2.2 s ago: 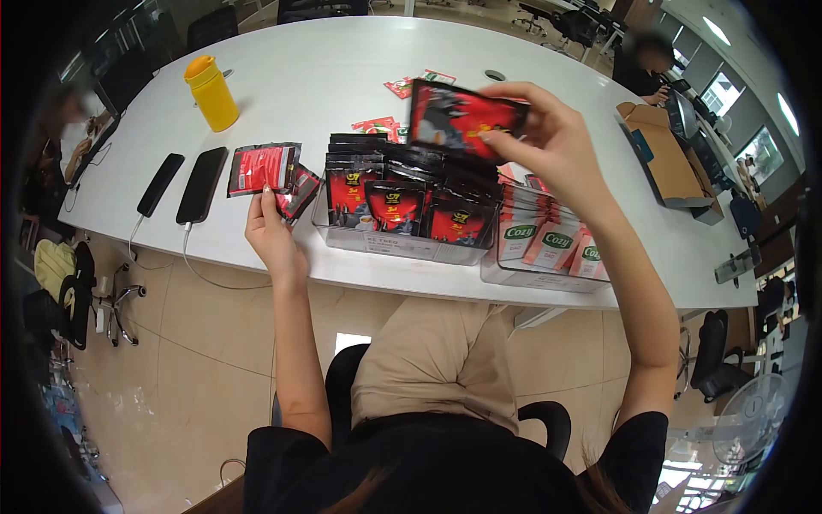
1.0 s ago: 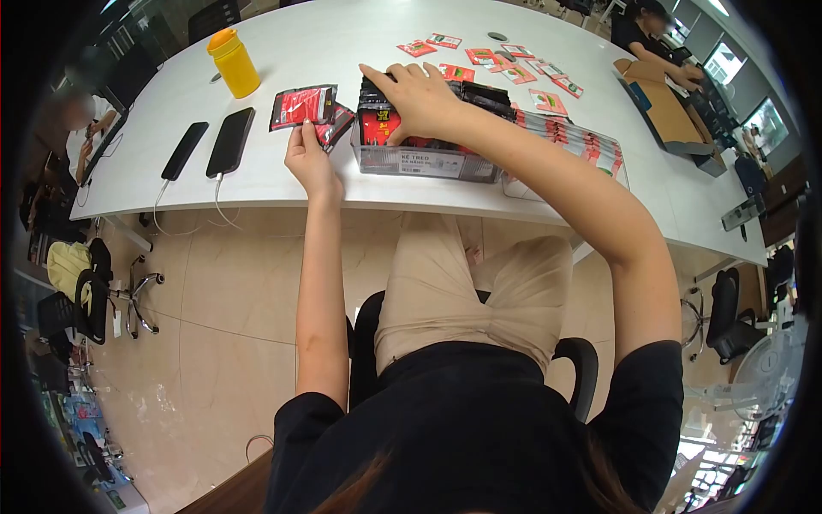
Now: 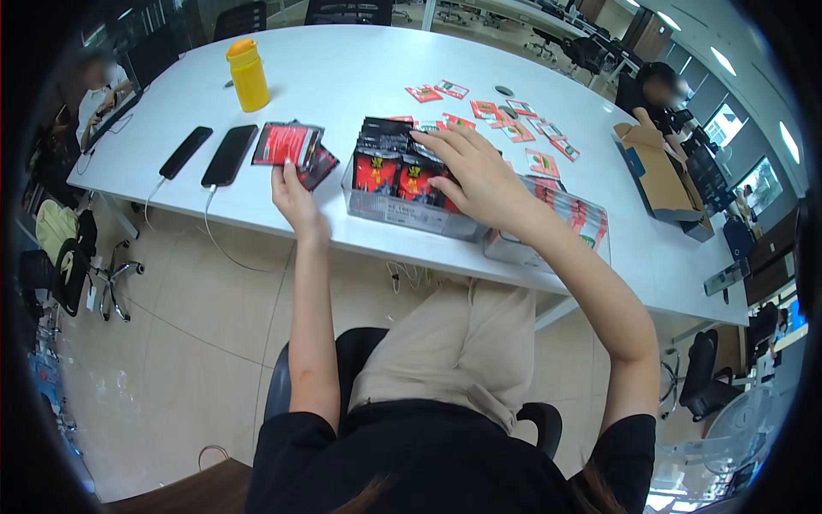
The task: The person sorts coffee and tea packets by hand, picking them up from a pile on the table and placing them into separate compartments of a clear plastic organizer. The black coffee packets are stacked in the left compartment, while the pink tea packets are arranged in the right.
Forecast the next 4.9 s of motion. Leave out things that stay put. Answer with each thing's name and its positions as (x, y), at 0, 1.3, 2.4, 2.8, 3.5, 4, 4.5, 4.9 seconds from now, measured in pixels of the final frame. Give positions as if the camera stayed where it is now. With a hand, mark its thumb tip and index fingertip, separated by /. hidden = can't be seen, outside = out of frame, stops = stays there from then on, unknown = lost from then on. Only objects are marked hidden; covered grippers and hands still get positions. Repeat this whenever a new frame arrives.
black coffee packet: (286, 144) (335, 162) (368, 157) (381, 174) stops
black coffee packet: (317, 166) (457, 148) (425, 180) stops
left hand: (286, 160)/(297, 157) (349, 175)/(327, 156) (382, 149)/(387, 136) (371, 189)/(401, 112) (372, 189)/(414, 114) (338, 147)/(346, 146) stops
right hand: (439, 182)/(423, 136) (500, 154)/(471, 133) (439, 178)/(443, 152) (427, 197)/(418, 116) (415, 193)/(430, 117) (566, 152)/(568, 140) (551, 160)/(549, 144) (570, 158)/(565, 146)

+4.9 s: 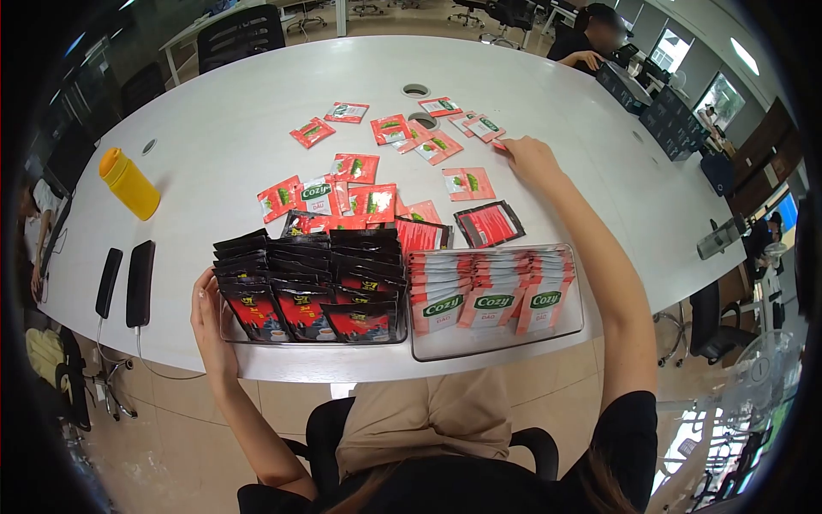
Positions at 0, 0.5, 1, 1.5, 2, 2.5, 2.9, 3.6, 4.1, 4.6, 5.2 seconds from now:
pink Cozy tea packet: (502, 146) (371, 202) (359, 154) (341, 152) (390, 117) (420, 412) (442, 419) (459, 326) (442, 328) stops
pink Cozy tea packet: (372, 202) (363, 209) (353, 161) (337, 157) (375, 123) (406, 410) (423, 414) (361, 392) (372, 382) (395, 386) (511, 326)
pink Cozy tea packet: (356, 167) (356, 167) (356, 167) (340, 161) (372, 132) (384, 408) (401, 408) (321, 382) (334, 372) (354, 375) (405, 396)
left hand: (197, 289)/(213, 267) (198, 291)/(213, 270) (200, 293)/(217, 270) (205, 294)/(217, 269) (172, 322)/(177, 304) (391, 438)/(400, 388) (389, 438)/(431, 409) (336, 402)/(348, 372) (347, 392)/(358, 366) (369, 391)/(373, 366) (411, 403)/(410, 384)
right hand: (514, 158)/(505, 143) (383, 212)/(370, 190) (375, 161)/(383, 153) (353, 165)/(360, 154) (382, 144)/(383, 132) (419, 446)/(414, 398) (452, 421)/(472, 387) (473, 328)/(478, 308) (447, 370)/(451, 352) (443, 377)/(444, 350) (533, 322)/(538, 309)

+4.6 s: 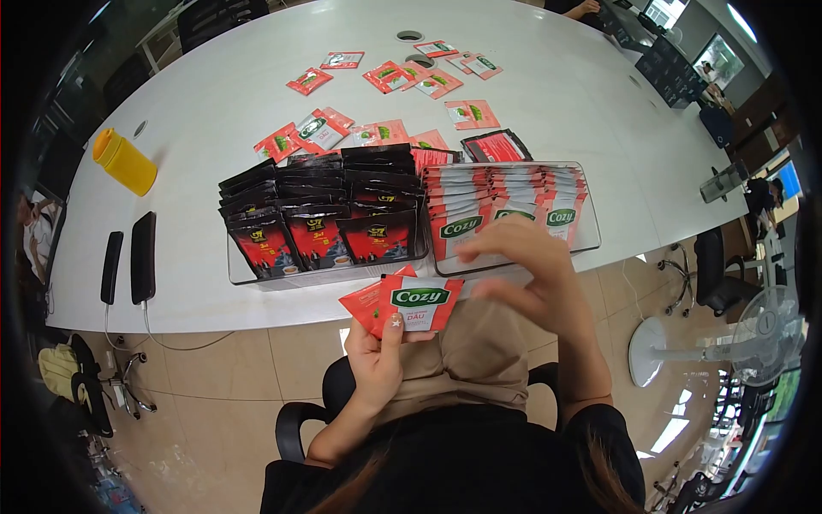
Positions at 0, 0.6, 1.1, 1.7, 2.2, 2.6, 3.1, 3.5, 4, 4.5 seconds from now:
pink Cozy tea packet: (460, 236) (460, 236) (460, 236) (460, 236) (463, 245) (463, 245) (465, 245) (461, 240) (463, 215) (463, 215)
pink Cozy tea packet: (419, 306) (531, 236) (540, 234) (524, 226) (520, 210) (520, 210) (515, 226) (513, 233) stops
pink Cozy tea packet: (374, 303) (430, 322) (450, 337) (448, 339) (441, 337) (439, 338) (441, 339) (446, 339) (459, 322) (546, 275)
left hand: (391, 316)/(393, 290) (435, 328)/(433, 306) (441, 344)/(449, 320) (420, 350)/(444, 323) (413, 347)/(437, 323) (410, 349)/(436, 324) (414, 347)/(439, 324) (420, 346)/(442, 324) (443, 337)/(448, 309) (459, 336)/(456, 306)
right hand: (471, 284)/(470, 254) (554, 232)/(557, 217) (544, 244)/(544, 248) (504, 255)/(507, 252) (486, 262)/(477, 215) (487, 258)/(493, 204) (504, 268)/(507, 232) (494, 288)/(476, 245) (513, 263)/(512, 244) (568, 266)/(568, 228)

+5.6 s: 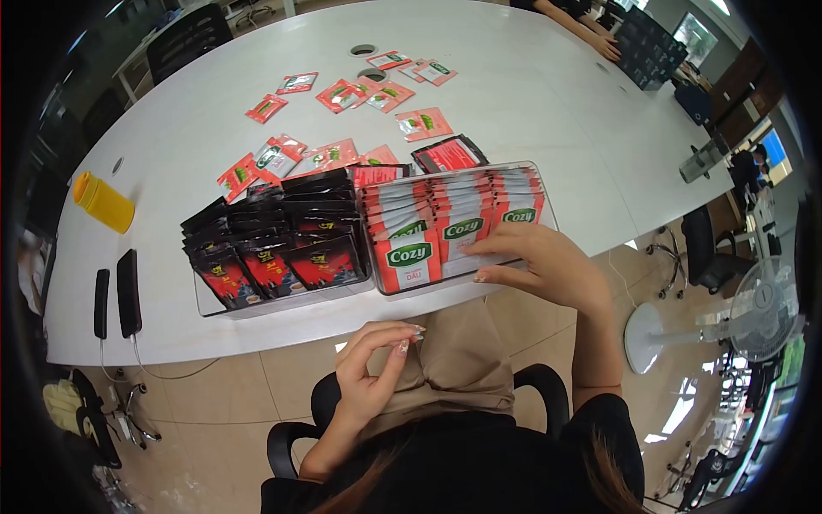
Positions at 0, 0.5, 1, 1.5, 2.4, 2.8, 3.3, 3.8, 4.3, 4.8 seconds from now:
black coffee packet: (450, 155) (450, 155) (450, 155) (450, 155) (450, 155) (450, 155) (450, 155) (450, 155) (450, 155) (447, 127)
left hand: (401, 344)/(405, 332) outside/(276, 510) unknown
right hand: (484, 277)/(475, 251) (496, 260)/(494, 234) unknown

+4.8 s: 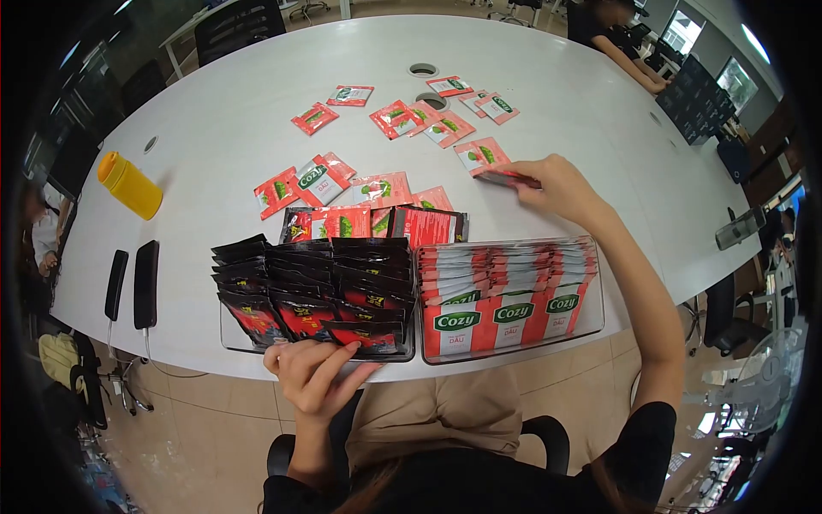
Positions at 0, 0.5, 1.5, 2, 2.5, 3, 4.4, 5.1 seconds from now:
black coffee packet: (509, 179) (423, 217) (482, 169) (490, 199) (433, 336) (389, 361) (345, 329) (358, 330)
black coffee packet: (430, 226) (419, 234) (452, 181) (446, 194) (329, 348) (283, 367) (301, 343) (301, 335)
black coffee packet: (321, 224) (321, 224) (243, 199) (128, 262) (216, 371) hidden hidden (238, 367)
left hand: (376, 368)/(345, 350) (226, 219)/(230, 202) (223, 179)/(233, 176) (139, 233)/(125, 204) (235, 345)/(215, 291) (302, 382)/(257, 260) (291, 328)/(273, 316) (294, 330)/(300, 242)
right hand: (525, 189)/(501, 169) (445, 243)/(419, 202) (477, 183)/(484, 158) (514, 201)/(495, 176) (404, 351)/(376, 347) (377, 385)/(344, 380) (374, 335)/(351, 285) (375, 331)/(334, 233)

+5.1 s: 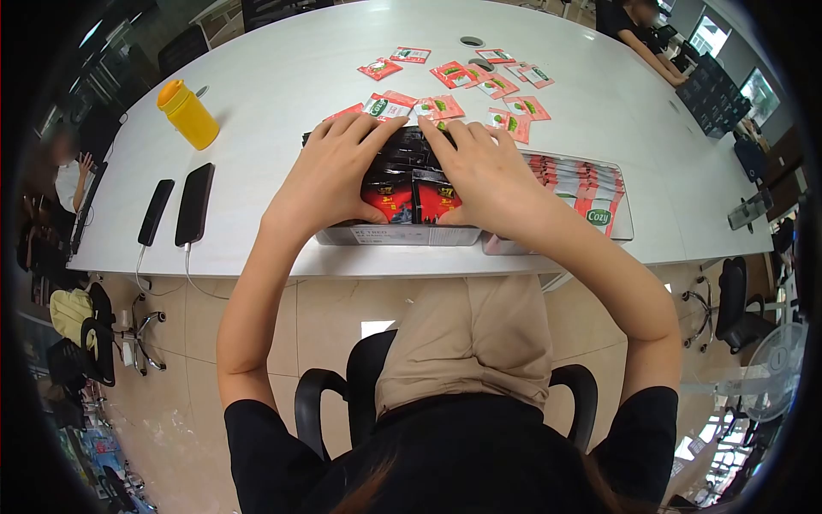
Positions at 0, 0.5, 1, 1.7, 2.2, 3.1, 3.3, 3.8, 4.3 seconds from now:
left hand: (373, 211)/(405, 119) (387, 178)/(400, 124) (496, 506)/(541, 477) unknown
right hand: (449, 216)/(429, 121) (604, 120)/(577, 68) unknown

